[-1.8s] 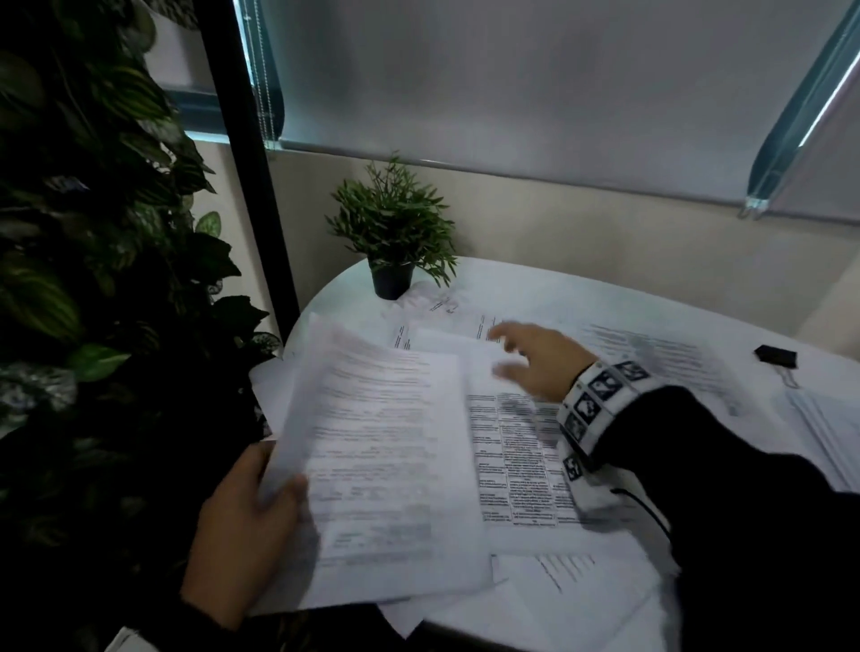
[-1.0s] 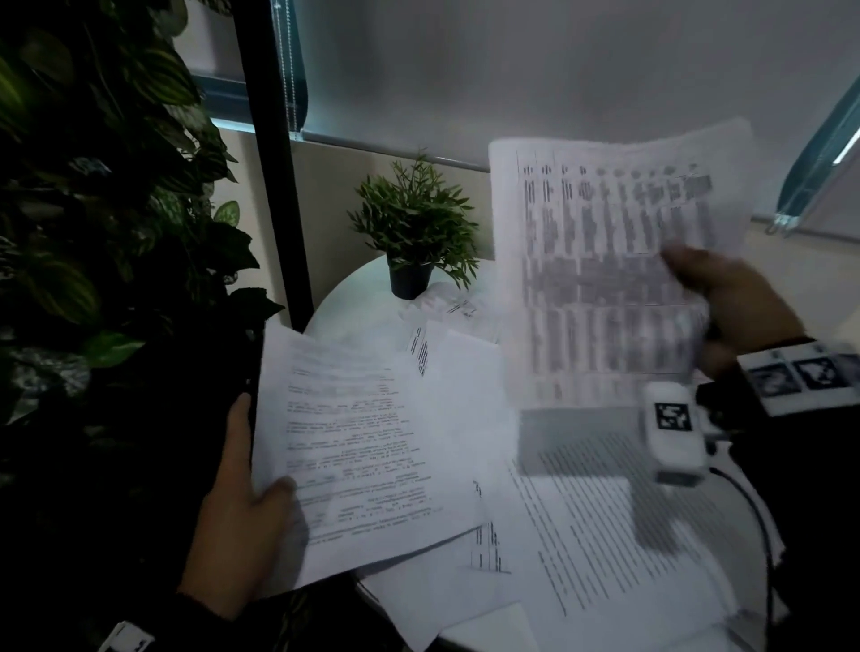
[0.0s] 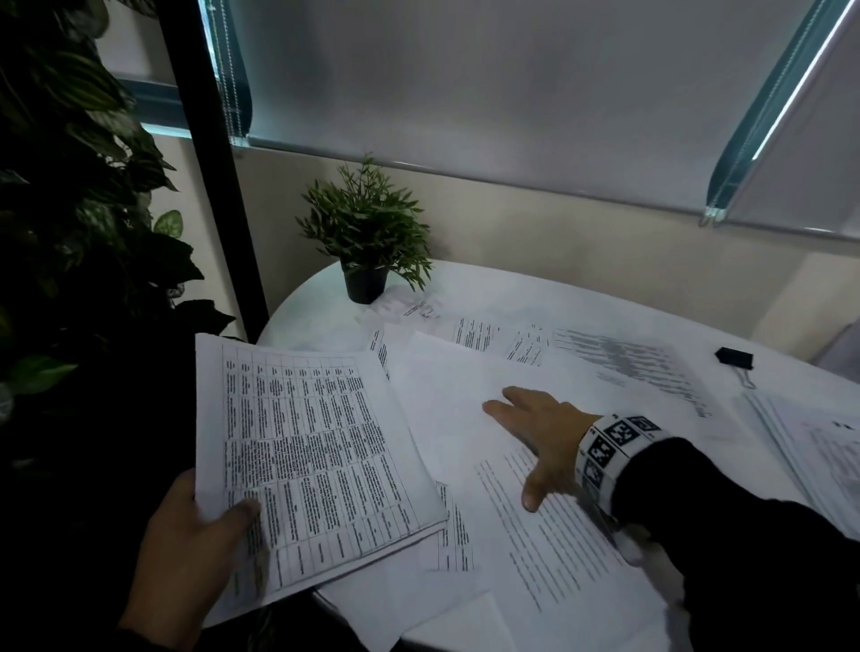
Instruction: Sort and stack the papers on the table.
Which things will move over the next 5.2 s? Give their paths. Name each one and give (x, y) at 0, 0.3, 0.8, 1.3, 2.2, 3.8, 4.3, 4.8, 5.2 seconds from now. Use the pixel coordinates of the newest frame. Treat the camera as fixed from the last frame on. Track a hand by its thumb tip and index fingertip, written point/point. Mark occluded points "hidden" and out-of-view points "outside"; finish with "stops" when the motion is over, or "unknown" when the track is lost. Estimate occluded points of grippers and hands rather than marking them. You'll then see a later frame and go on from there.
sheet with printed table: (309, 464) (314, 458) (307, 464) (362, 569) hidden hidden hidden hidden hidden
sheet with paragraphs of text: (551, 531) (546, 507) (446, 398) (339, 464) hidden hidden hidden hidden hidden
table sheet with blank back: (457, 397) (457, 397) (474, 410) (483, 417) (343, 501) hidden (815, 462) stops
title page sheet: (625, 401) (625, 401) (625, 401) (625, 401) (625, 401) (625, 401) (625, 401) (625, 401) (521, 481)
left hand: (259, 496)/(239, 461) (258, 492)/(238, 451) (271, 494)/(279, 460) (277, 510)/(256, 462) (286, 464)/(290, 456) unknown
right hand: (516, 509)/(485, 405) (519, 477)/(493, 395) (525, 313)/(525, 323) (499, 399)/(562, 367) (321, 629)/(315, 529) unknown

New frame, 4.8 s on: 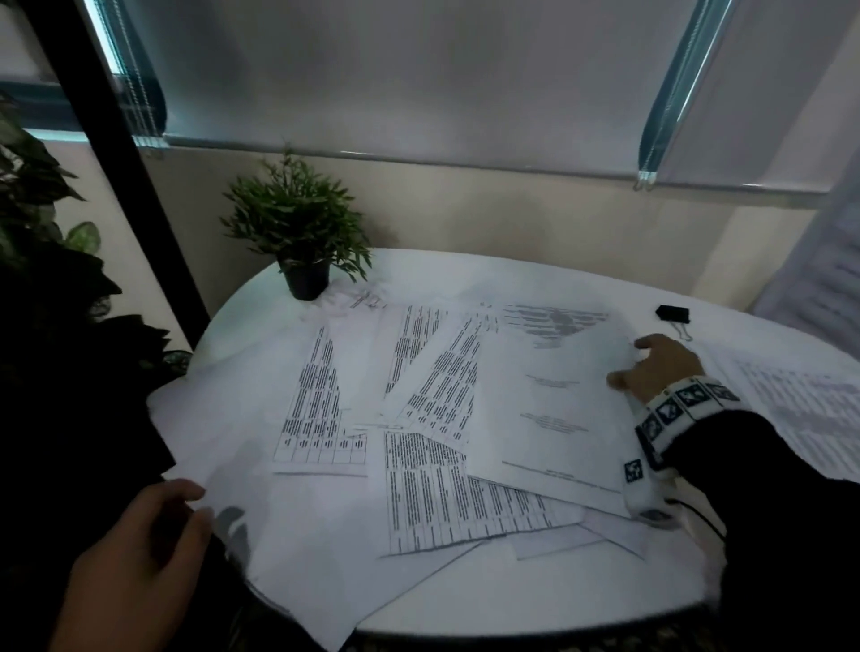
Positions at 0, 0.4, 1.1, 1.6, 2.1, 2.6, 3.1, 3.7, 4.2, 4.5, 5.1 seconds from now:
title page sheet: (551, 417) (451, 446) (357, 515) (310, 505) (313, 497) hidden hidden hidden hidden hidden hidden
sheet with printed table: hidden hidden (565, 406) (560, 400) (494, 365) (288, 526) (278, 509) (290, 615) (295, 622) (297, 638) (306, 641)
sheet with printed table: (443, 376) (443, 376) (443, 376) (443, 376) (443, 376) (443, 376) (427, 367) (300, 477) (302, 476) (307, 474) (314, 477)
sheet with printed table: (558, 323) (558, 323) (558, 323) (558, 323) (558, 323) (558, 323) (558, 323) (558, 323) (561, 337) (569, 345) (580, 358)
left hand: (212, 512)/(204, 495) (280, 484)/(266, 456) (224, 470)/(262, 475) (218, 519)/(187, 472) (208, 534)/(231, 483) (227, 519)/(196, 478) (218, 499)/(226, 474) (216, 520)/(224, 484) (220, 521)/(237, 490) (221, 519)/(235, 489) (230, 513)/(240, 482)
right hand: (608, 377)/(640, 343) (526, 362)/(513, 329) (430, 407)/(426, 389) (542, 497)/(499, 397) (511, 394)/(497, 365) (373, 486)/(365, 407) (451, 410)/(421, 399) (527, 367)/(549, 356) (553, 389)/(560, 354) (530, 414)/(554, 359) (531, 404)/(539, 377)

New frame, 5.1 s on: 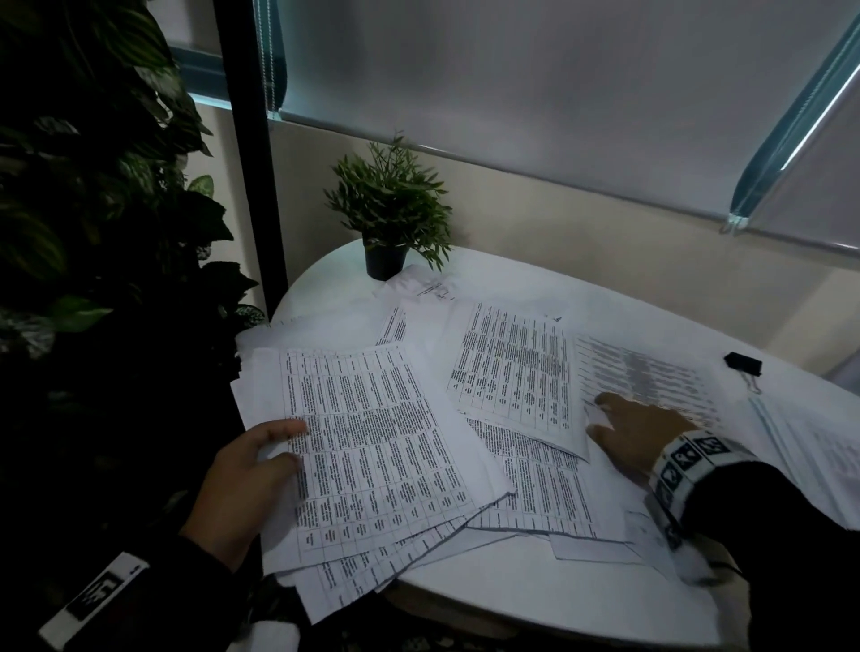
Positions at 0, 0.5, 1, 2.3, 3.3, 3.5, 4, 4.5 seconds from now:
sheet with printed table: (376, 437) (354, 441) (261, 526) hidden hidden hidden hidden hidden
sheet with printed table: (645, 383) (526, 290) (339, 436) hidden (824, 429) stops
sheet with printed table: (517, 366) (517, 366) (517, 366) (517, 366) (517, 366) (510, 360) (470, 344) (391, 424)
left hand: (300, 450)/(315, 425) (301, 458)/(317, 424) (328, 416)/(313, 407) unknown
right hand: (586, 418)/(596, 394) (534, 365)/(535, 361) (460, 483)/(447, 489) unknown

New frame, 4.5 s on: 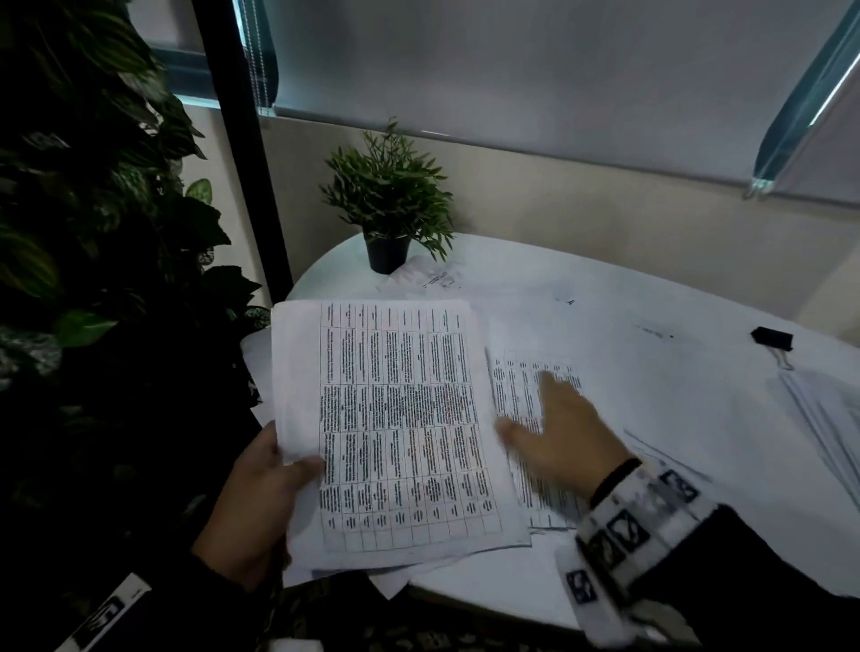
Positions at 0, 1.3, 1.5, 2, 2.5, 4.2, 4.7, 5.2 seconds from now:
sheet with printed table: (396, 423) (365, 368) (368, 367) (371, 364) hidden hidden hidden hidden
sheet with printed table: (531, 417) (391, 498) (387, 495) (390, 494) (411, 596) hidden hidden hidden
table sheet with blank back: hidden (620, 356) (620, 356) (595, 343) (398, 464) hidden outside outside
left hand: (323, 457)/(330, 422) (306, 477)/(290, 423) (306, 454)/(296, 396) (320, 470)/(335, 443) (298, 418)/(334, 432) unknown
right hand: (487, 418)/(539, 367) (525, 378)/(535, 335) (610, 425)/(607, 351) (589, 379)/(603, 381) (493, 426)/(474, 436) unknown

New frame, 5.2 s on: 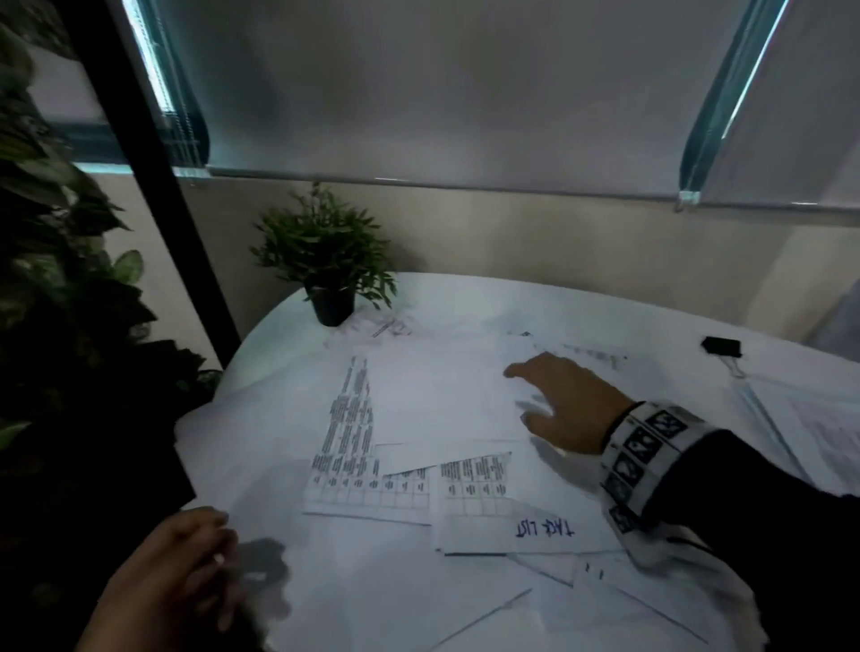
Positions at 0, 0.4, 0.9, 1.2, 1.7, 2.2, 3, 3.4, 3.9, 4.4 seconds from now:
mostly blank sheet with short list: (443, 397) (443, 397) (434, 406) (426, 402) (332, 501) (317, 533) (264, 430) (264, 430) hidden hidden
title page sheet: (595, 430) (595, 430) (595, 430) (595, 430) (595, 430) (595, 430) (339, 564) (331, 564) hidden hidden
table sheet marked TASK LIST: (504, 504) (504, 504) (504, 504) (504, 504) (504, 504) (504, 504) (504, 504) (527, 415) (307, 514) (342, 565)

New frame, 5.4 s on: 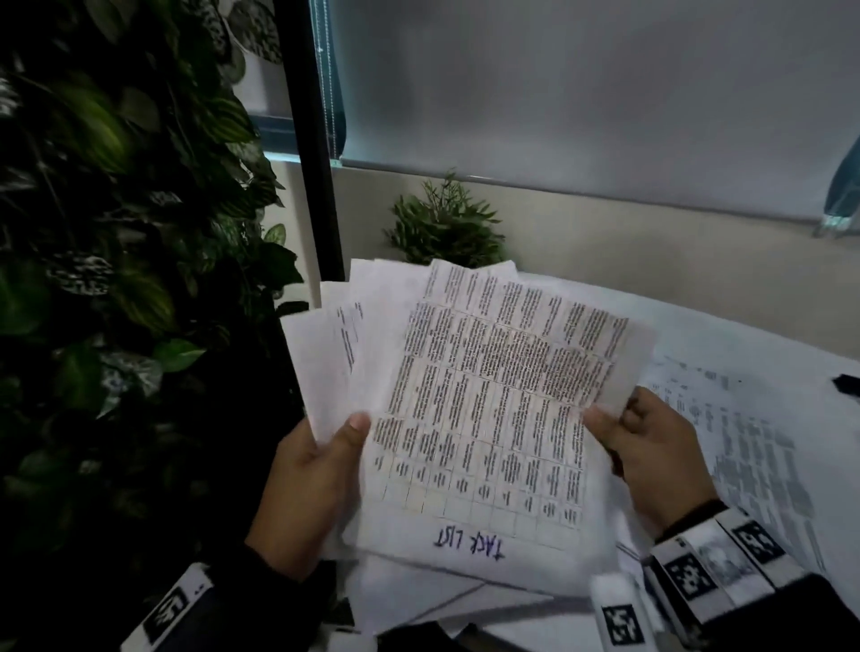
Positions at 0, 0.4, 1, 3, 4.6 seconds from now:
table sheet marked TASK LIST: (497, 417) (601, 395) (502, 343) outside hidden
sheet with printed table: (519, 383) (519, 383) (519, 383) (519, 383) (371, 455)
white printed sheet: hidden hidden hidden (640, 456) (549, 374)
left hand: (362, 414)/(376, 393) (359, 430)/(364, 406) (386, 405)/(358, 351) unknown
right hand: (580, 410)/(581, 391) (676, 385)/(678, 407) (601, 358)/(613, 327) unknown

